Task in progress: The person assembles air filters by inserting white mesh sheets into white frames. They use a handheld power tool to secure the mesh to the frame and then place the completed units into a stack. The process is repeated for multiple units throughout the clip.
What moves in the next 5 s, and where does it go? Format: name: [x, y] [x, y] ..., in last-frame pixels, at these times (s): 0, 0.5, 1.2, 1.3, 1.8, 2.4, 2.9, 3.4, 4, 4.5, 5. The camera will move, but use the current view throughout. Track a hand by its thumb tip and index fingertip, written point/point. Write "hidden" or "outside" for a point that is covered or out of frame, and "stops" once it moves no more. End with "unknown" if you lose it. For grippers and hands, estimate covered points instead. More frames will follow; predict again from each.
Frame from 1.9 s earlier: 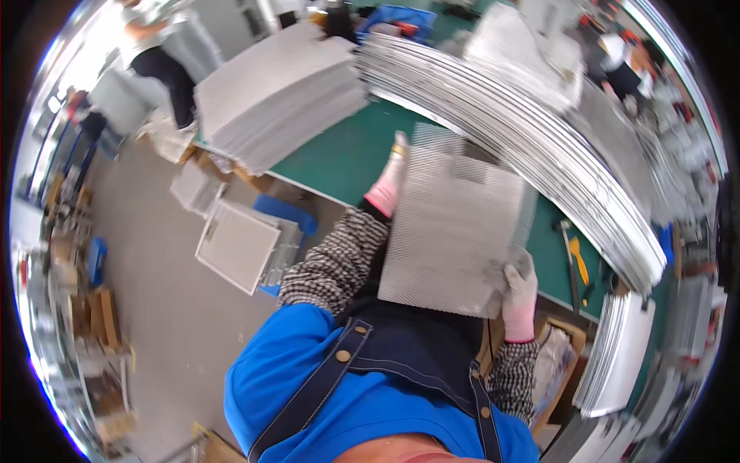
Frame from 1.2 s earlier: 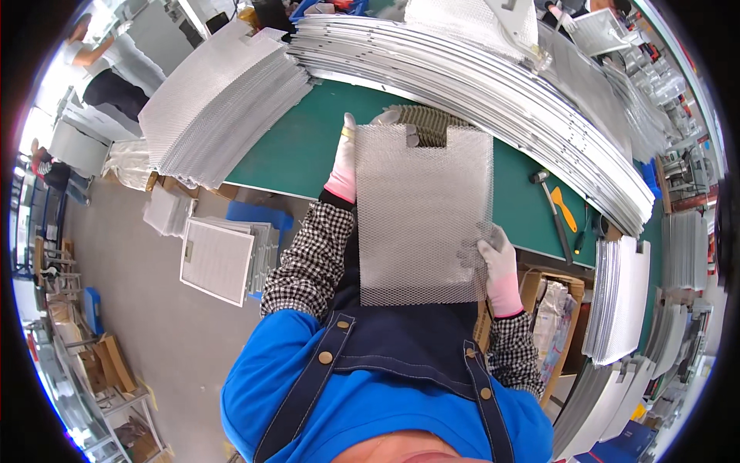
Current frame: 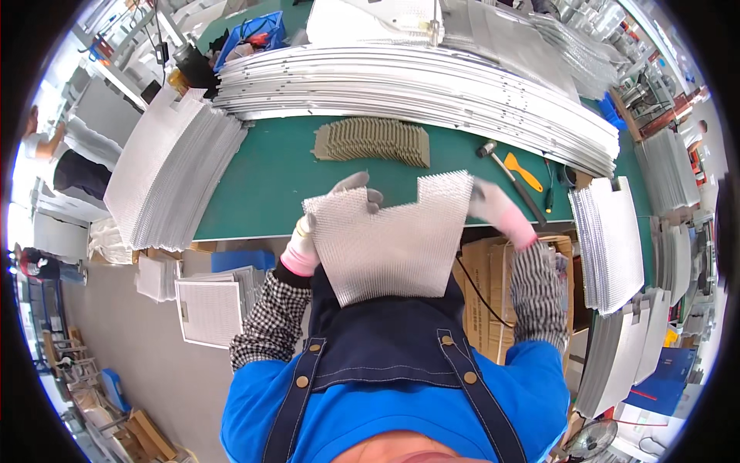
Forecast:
notched silver mesh sheet: [387, 243] [410, 243] [389, 250] [397, 250] [405, 246] [407, 251] [408, 244] [408, 247] [403, 234] [393, 224] [414, 242]
olive plastic latch piece: hidden hidden [406, 155] [408, 161] [415, 175] [412, 183] [411, 186] [419, 190] [402, 177] [385, 161] [404, 195]
left hand: [308, 221]/[363, 175] [319, 217]/[392, 177] [317, 192]/[375, 169] [315, 188]/[375, 167] [354, 177]/[351, 140] [385, 194]/[376, 183] [382, 176]/[390, 161] [396, 207]/[401, 177] [349, 171]/[353, 152] [331, 155]/[339, 143] [329, 182]/[345, 177]
right hand: [459, 210]/[455, 182] [468, 168]/[476, 146] [421, 160]/[418, 155] [426, 166]/[423, 160] [437, 175]/[431, 172] [434, 182]/[424, 172] [446, 187]/[438, 172] [448, 190]/[445, 181] [456, 122]/[452, 113] [506, 99]/[506, 92] [541, 131]/[537, 114]

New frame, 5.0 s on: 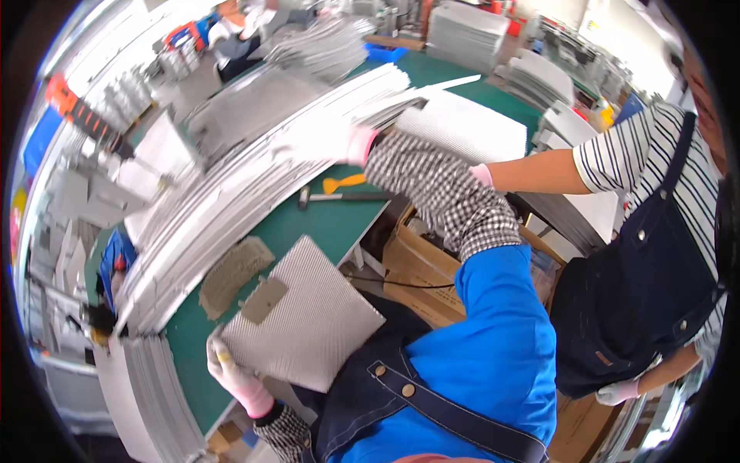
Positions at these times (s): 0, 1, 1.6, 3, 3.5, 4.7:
notched silver mesh sheet: [303, 318] [299, 317] [287, 328] [295, 330] [286, 352] [256, 257]
olive plastic latch piece: [264, 300] [265, 297] [261, 291] [274, 300] [252, 327] [231, 172]
aluminium frame strip: [318, 145] [283, 114] [214, 307] [226, 348] [230, 361] [190, 242]
left hand: [213, 341]/[223, 327] [220, 333]/[225, 326] [229, 327]/[226, 316] [246, 388]/[232, 374] [237, 365]/[230, 363] [235, 326]/[239, 325]
right hand: [284, 160]/[276, 151] [311, 100]/[311, 93] [257, 253]/[254, 246] [300, 242]/[299, 233] [280, 261]/[276, 254] [336, 217]/[327, 215]

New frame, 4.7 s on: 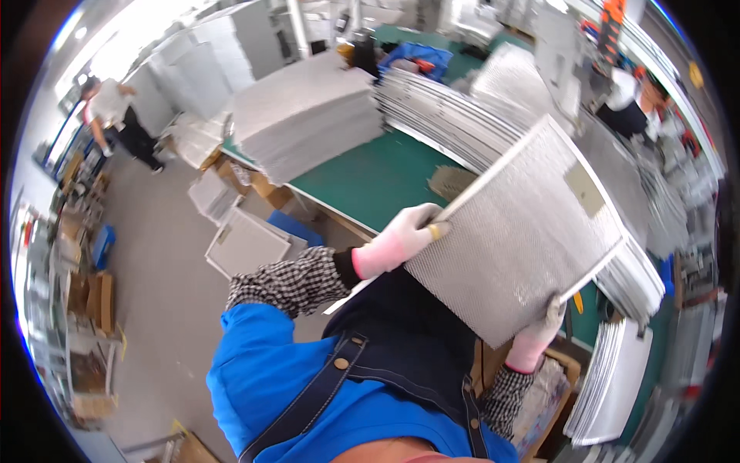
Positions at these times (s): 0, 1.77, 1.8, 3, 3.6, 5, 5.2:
notched silver mesh sheet: [515, 231] [510, 233] [494, 236] [438, 276] [500, 210] [411, 286] [414, 286]
olive plastic latch piece: [584, 189] [596, 218] [580, 231] [510, 268] [467, 131] [332, 271] hidden
aluminium frame strip: [509, 156] [529, 154] [518, 161] [449, 214] [416, 197] [369, 330] [374, 327]
left hand: [448, 226]/[445, 226] [430, 194]/[430, 190] [427, 186]/[425, 185] [354, 236]/[354, 233] [437, 306]/[444, 290] [415, 247]/[416, 234] [452, 253]/[451, 241]
right hand: [559, 298]/[554, 285] [527, 304]/[518, 289] [510, 308]/[499, 293] [461, 368]/[464, 362] [575, 229]/[574, 211] [485, 269]/[486, 262] [491, 272]/[492, 265]

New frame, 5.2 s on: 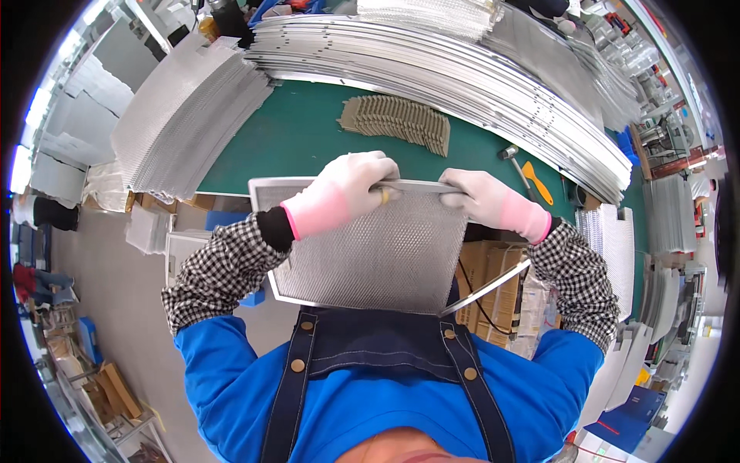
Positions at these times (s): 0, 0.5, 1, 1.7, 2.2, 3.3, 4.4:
notched silver mesh sheet: [364, 245] [377, 260] [368, 259] [409, 118] [411, 183] [419, 218] [418, 242]
olive plastic latch piece: hidden hidden hidden [369, 207] [404, 264] [404, 284] [391, 281]
aluminium frame strip: [341, 307] [345, 309] [302, 309] [459, 212] [483, 232] [482, 247] [471, 250]
left hand: [392, 196]/[387, 182] [429, 224]/[427, 212] [437, 210]/[431, 190] [324, 81]/[317, 54] [333, 142]/[340, 157] [383, 156]/[384, 140] [400, 215]/[413, 180]
right hand: [444, 201]/[443, 192] [454, 216]/[451, 226] [459, 216]/[452, 183] [541, 142]/[555, 127] [516, 134]/[511, 113] [475, 169]/[468, 147] [471, 211]/[439, 193]

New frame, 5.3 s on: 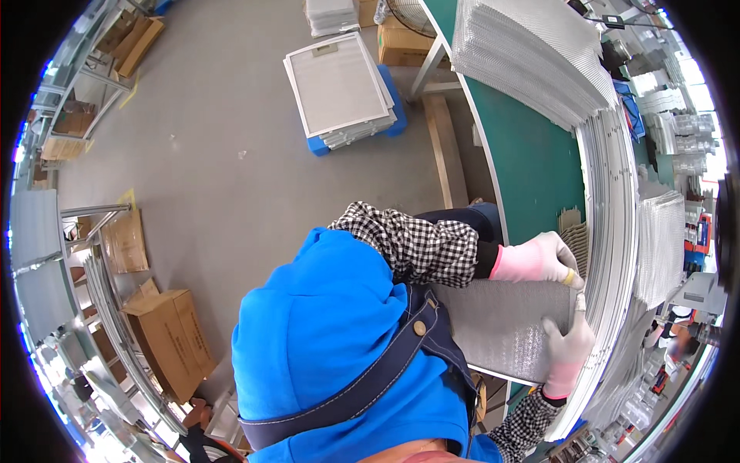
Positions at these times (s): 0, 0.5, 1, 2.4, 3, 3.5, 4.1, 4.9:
notched silver mesh sheet: [509, 324] [607, 212] [600, 220] [598, 218] [596, 223] [598, 218] [588, 211] [584, 238]
olive plastic latch piece: [564, 212] [582, 153] [602, 165] [602, 169] [602, 169] [601, 160] [590, 152] [570, 142]
aluminium frame strip: [503, 376] [650, 170] [630, 193] [619, 195] [619, 196] [628, 198] [619, 190] [590, 231]
small hammer with black handle: hidden hidden [574, 344] [589, 323] [554, 361] stops
power screwdriver with grey screw feeder: [701, 289] [701, 289] [701, 289] [701, 289] [696, 288] [694, 343] [677, 348] [660, 407]
left hand: [577, 284]/[569, 279] [630, 380]/[637, 368] [600, 326]/[611, 311] [598, 301]/[607, 288] [592, 314]/[601, 303] [604, 312]/[615, 305] [584, 307]/[593, 301] [579, 235]/[604, 199]
right hand: [558, 321]/[580, 294] [554, 368]/[564, 371] [575, 343]/[580, 335] [592, 324]/[577, 320] unknown

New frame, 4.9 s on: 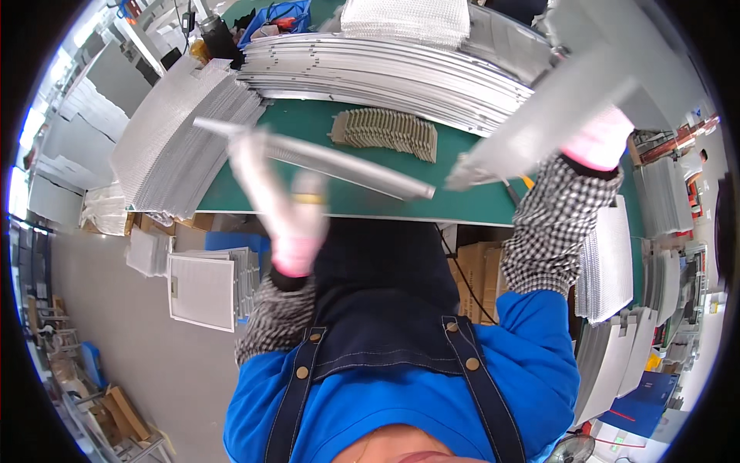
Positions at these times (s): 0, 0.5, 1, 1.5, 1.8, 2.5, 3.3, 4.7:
notched silver mesh sheet: [324, 164] [334, 191] [382, 209] [406, 217] [400, 220] [404, 220] [407, 225] [385, 199]
olive plastic latch piece: [264, 125] [266, 127] [394, 176] [412, 188] [410, 196] [418, 192] [421, 202] [386, 165]
aluminium frame strip: [318, 155] [388, 134] [445, 213] [464, 215] [460, 219] [466, 217] [467, 226] [454, 201]
power screwdriver with grey screw feeder: [595, 81] [515, 64] [441, 61] [383, 66] [388, 60] [427, 69] [407, 86] [430, 31]
left hand: [320, 170]/[282, 135] [228, 164]/[231, 153] [338, 171]/[341, 151] [394, 188]/[398, 159] [396, 195]/[391, 159] [411, 193]/[409, 165] [411, 202]/[408, 171] [324, 190]/[315, 167]

